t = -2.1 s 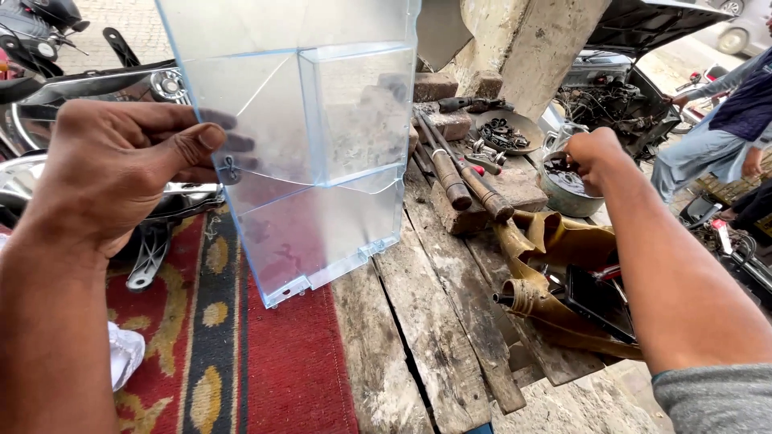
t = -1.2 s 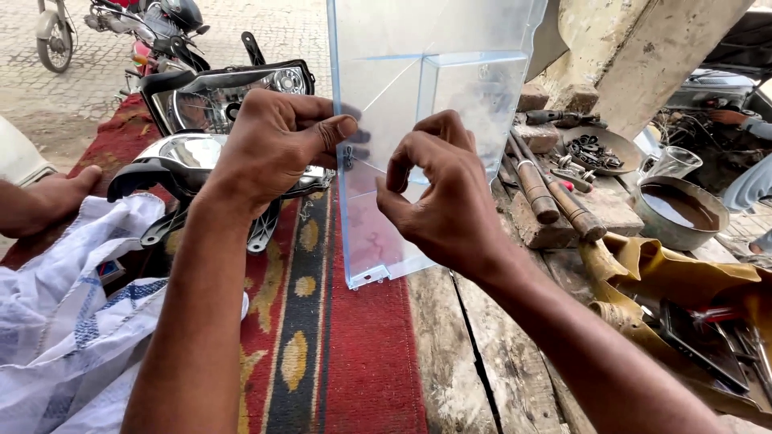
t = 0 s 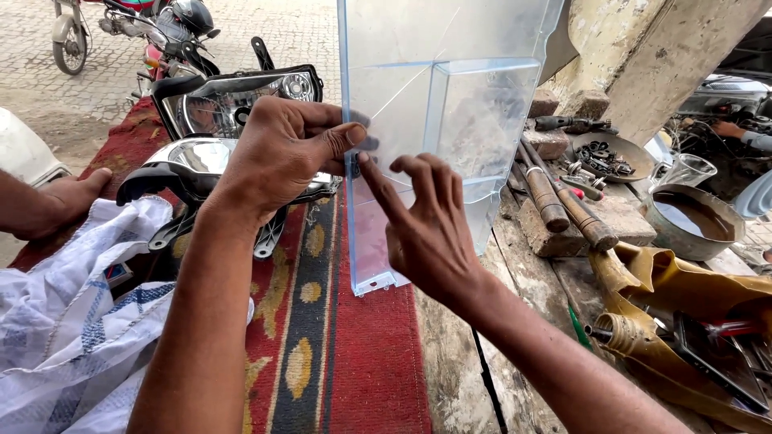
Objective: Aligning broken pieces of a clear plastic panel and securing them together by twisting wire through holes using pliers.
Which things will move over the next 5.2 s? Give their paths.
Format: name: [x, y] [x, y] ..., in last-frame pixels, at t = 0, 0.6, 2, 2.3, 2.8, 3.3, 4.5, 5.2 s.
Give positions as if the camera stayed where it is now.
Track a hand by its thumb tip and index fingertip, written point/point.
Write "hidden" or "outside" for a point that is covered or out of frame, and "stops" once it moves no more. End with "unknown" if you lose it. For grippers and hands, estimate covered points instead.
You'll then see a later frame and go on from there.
right hand: [412, 222]/[365, 163] [347, 168]/[407, 135] [349, 172]/[413, 137] [346, 175]/[411, 134] [348, 178]/[414, 131] [350, 173]/[411, 136] [350, 163]/[417, 152] [361, 170]/[421, 198]

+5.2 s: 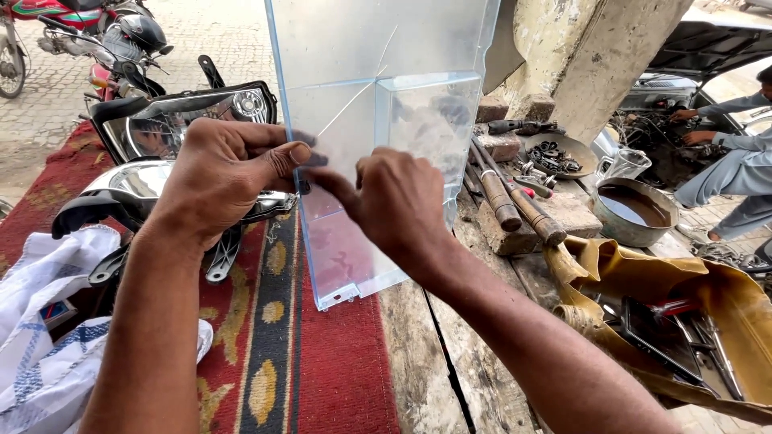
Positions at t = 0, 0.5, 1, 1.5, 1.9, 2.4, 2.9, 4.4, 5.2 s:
left hand: [311, 155]/[318, 145] [311, 154]/[319, 146] [312, 158]/[321, 150] [311, 154]/[327, 151] [310, 165]/[319, 136] [308, 182]/[317, 168] [304, 164]/[309, 153] [302, 157]/[302, 154] [304, 154]/[306, 146]
right hand: [310, 182]/[374, 206] [352, 128]/[392, 176] [475, 115]/[488, 123] [458, 143]/[446, 159] [451, 164]/[440, 154] [456, 170]/[448, 157] [457, 174]/[453, 156] [458, 168]/[457, 147] [459, 169]/[457, 148]

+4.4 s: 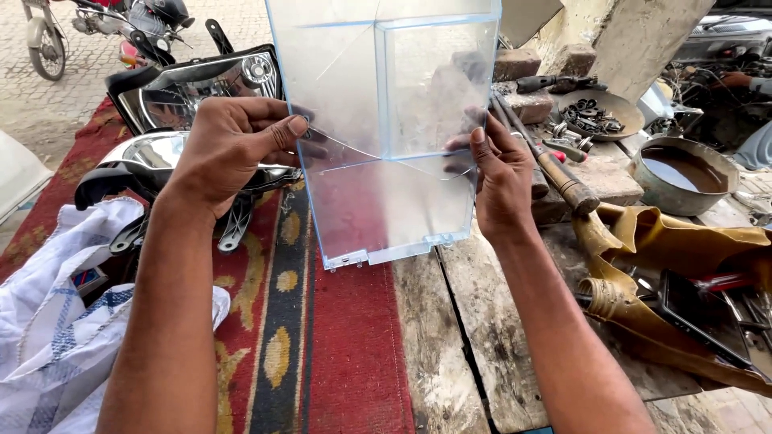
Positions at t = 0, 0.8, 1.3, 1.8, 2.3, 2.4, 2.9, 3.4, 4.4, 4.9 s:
cracked clear plastic panel: [386, 96] [386, 91] [389, 86] [411, 57] [434, 65] [442, 62] [438, 73] [428, 76] [442, 137] [416, 165]
left hand: [304, 121]/[305, 119] [306, 119]/[311, 110] [305, 90]/[319, 79] [324, 57]/[336, 54] [343, 78]/[364, 74] [342, 81]/[370, 74] [351, 88]/[381, 98] [360, 93]/[374, 105] [428, 147]/[404, 147] [431, 133]/[436, 48]
right hand: [477, 130]/[477, 107] [479, 131]/[477, 108] [482, 130]/[480, 110] [512, 104]/[506, 80] [510, 115]/[516, 104] [515, 111]/[520, 99] [515, 120]/[515, 109] [537, 103]/[507, 103] [453, 82]/[452, 86] [427, 82]/[420, 98]

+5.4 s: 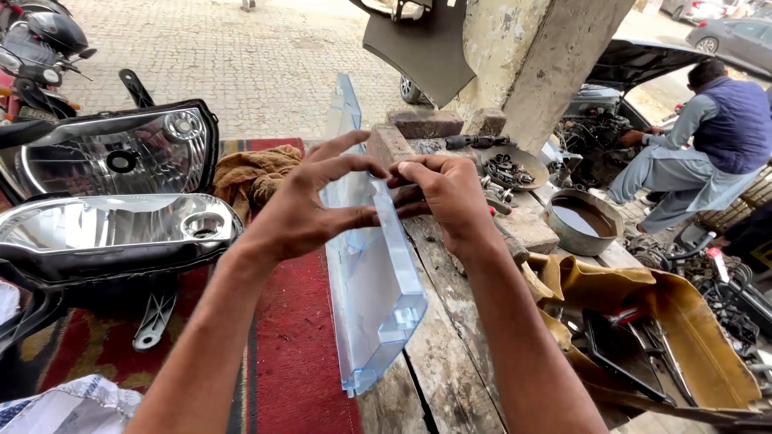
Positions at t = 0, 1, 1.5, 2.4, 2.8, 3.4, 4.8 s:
cracked clear plastic panel: [368, 239] [382, 236] [399, 226] [393, 228] [396, 226] stops
red-handled pliers: [491, 210] [490, 207] [490, 208] [506, 163] [494, 141] [474, 142] [455, 144]
left hand: [388, 222]/[387, 170] [398, 205]/[398, 177] [413, 197]/[409, 169] [407, 197]/[404, 169] [407, 194]/[405, 168] [410, 197]/[407, 169] [414, 196]/[409, 174]
right hand: [401, 166]/[392, 171] [488, 195]/[493, 197] [470, 198]/[483, 201] [492, 148]/[498, 159] [492, 134]/[481, 142] [464, 139]/[466, 150] [459, 149]/[469, 150]

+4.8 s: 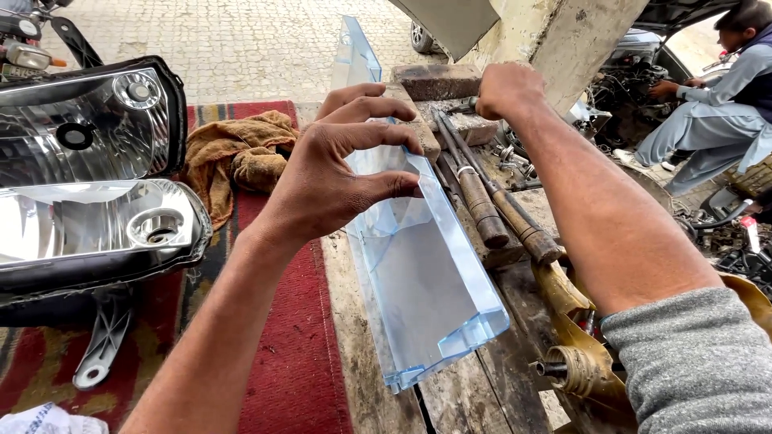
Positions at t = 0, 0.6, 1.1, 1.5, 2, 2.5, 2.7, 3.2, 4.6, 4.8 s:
red-handled pliers: [475, 106] [476, 105] [476, 101] [478, 103] [480, 102] [475, 104] [476, 104] [476, 104] [502, 120] [500, 121]
right hand: [480, 111]/[491, 113] [486, 113]/[496, 109] [484, 112]/[494, 108] [480, 118]/[495, 112] [491, 112]/[499, 111] [480, 113]/[491, 106] [477, 116]/[491, 109] [482, 113]/[494, 108] [496, 115]/[496, 121] [494, 116]/[494, 121]

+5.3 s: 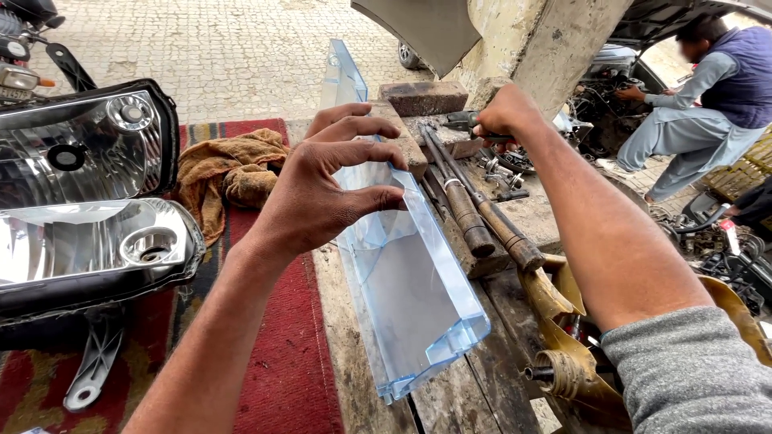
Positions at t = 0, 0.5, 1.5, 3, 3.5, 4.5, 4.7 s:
red-handled pliers: [480, 130] [471, 127] stops

